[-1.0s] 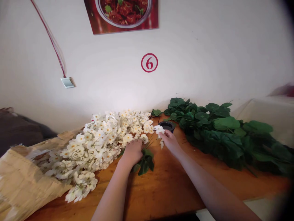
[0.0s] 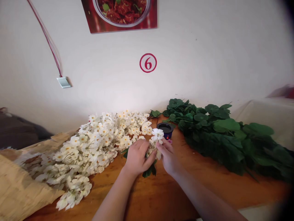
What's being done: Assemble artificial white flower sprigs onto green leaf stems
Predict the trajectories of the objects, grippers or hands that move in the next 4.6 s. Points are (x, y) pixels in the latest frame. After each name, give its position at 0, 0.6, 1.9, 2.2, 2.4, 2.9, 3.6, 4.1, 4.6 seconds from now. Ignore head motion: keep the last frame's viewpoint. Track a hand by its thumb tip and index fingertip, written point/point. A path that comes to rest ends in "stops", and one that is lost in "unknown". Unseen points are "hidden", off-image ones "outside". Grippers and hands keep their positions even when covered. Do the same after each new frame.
white flower sprig: (156, 141) (152, 144) (154, 150) (154, 154) (155, 152) (157, 150) (157, 151) (157, 151) (154, 150)
left hand: (154, 152)/(151, 152) (145, 143)/(144, 151) (148, 144)/(148, 152) (149, 147)/(149, 153) (154, 148)/(149, 149) (159, 151)/(159, 140) (154, 145)/(157, 142) (154, 146)/(156, 141) (149, 146)/(153, 141)

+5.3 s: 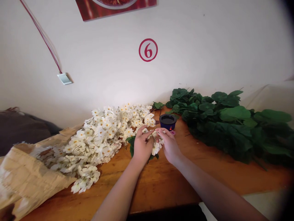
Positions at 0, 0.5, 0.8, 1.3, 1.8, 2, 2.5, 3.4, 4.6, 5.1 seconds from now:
white flower sprig: (156, 142) (158, 140) (156, 140) (154, 146) (140, 137) (142, 139) (142, 138) (146, 136) (144, 140) (146, 139)
left hand: (151, 138)/(155, 131) (159, 140)/(160, 129) (154, 136)/(155, 125) (152, 139)/(159, 136) (142, 134)/(134, 124) (144, 133)/(144, 126) (135, 133)/(140, 126) (141, 131)/(145, 126) (142, 133)/(147, 132) (147, 133)/(149, 134)
right hand: (159, 130)/(157, 131) (163, 128)/(160, 130) (159, 130)/(154, 131) (152, 135)/(145, 132) (141, 129)/(136, 127) (143, 128)/(137, 125) (148, 128)/(141, 128) (147, 132)/(145, 127) (146, 133)/(141, 135) (149, 131)/(145, 131)

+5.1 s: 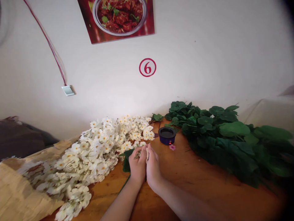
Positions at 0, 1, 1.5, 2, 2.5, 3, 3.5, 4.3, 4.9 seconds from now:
green leaf stem: (127, 160) (127, 160) (127, 160) (127, 160) (127, 160) (127, 160) (127, 160) (134, 161) (133, 160)
white flower sprig: (145, 155) (141, 155) (143, 153) (138, 152) (141, 154) (141, 153) (149, 143) (166, 125) (166, 127)
left hand: (145, 148)/(147, 149) (138, 146)/(147, 147) (142, 148)/(148, 144) (138, 145)/(144, 148) (136, 144)/(150, 147) (132, 144)/(146, 143) (122, 143)/(133, 141) (142, 148)/(142, 149) (141, 148)/(141, 152)
right hand: (148, 146)/(143, 145) (143, 147)/(134, 150) (146, 145)/(138, 152) (141, 150)/(136, 149) (143, 148)/(135, 150) (144, 148)/(136, 149) (153, 138)/(146, 142) (165, 123)/(168, 128) (165, 126)/(169, 130)

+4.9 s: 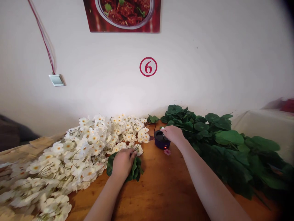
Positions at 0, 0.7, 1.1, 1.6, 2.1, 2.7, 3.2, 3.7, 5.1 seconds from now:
green leaf stem: (125, 166) (123, 177) (126, 178) (124, 180) (127, 176) (127, 175) (127, 176) stops
white flower sprig: (163, 130) (163, 128) (160, 131) (156, 132) (162, 154) stops
left hand: (135, 152)/(135, 156) (137, 154)/(137, 156) (141, 157)/(141, 159) (141, 157)/(141, 162) (147, 162)/(146, 167) stops
right hand: (162, 129)/(166, 134) (163, 125)/(166, 132) (159, 128)/(164, 135) (154, 127)/(161, 136) (162, 146)/(162, 155) stops

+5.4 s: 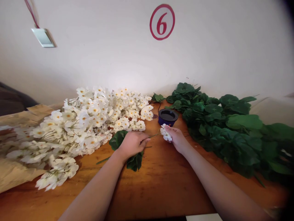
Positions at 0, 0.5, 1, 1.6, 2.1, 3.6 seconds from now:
green leaf stem: (128, 150) (127, 150) (127, 153) (128, 154) (128, 154) (114, 153)
white flower sprig: (166, 133) (166, 131) (165, 136) (161, 134) (160, 135) (159, 138)
white flower sprig: (139, 126) (139, 126) (139, 126) (139, 126) (139, 126) (144, 120)
left hand: (149, 140)/(148, 143) (147, 137)/(146, 139) (151, 141)/(148, 142) (151, 142)/(150, 145) (149, 142)/(149, 146) (138, 125)/(139, 126)
right hand: (165, 126)/(164, 133) (164, 128)/(164, 131) (159, 136)/(160, 136) (156, 136)/(159, 138) (155, 137)/(158, 140) (166, 129)/(168, 125)

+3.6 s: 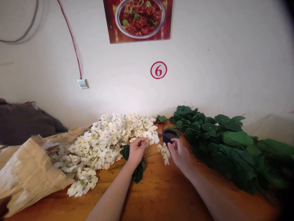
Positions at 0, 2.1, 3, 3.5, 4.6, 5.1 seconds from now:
white flower sprig: (151, 137) (153, 150) (149, 149) (148, 149) (150, 149) (159, 142)
left hand: (147, 141)/(148, 141) (151, 144)/(153, 144) (149, 143)/(150, 144) (149, 142)/(148, 147) (149, 141)/(157, 146) (136, 135)/(142, 136)
right hand: (169, 144)/(170, 141) (152, 144)/(148, 146) (153, 144)/(146, 143) (150, 143)/(143, 144) (151, 144)/(143, 148) (162, 136)/(157, 141)

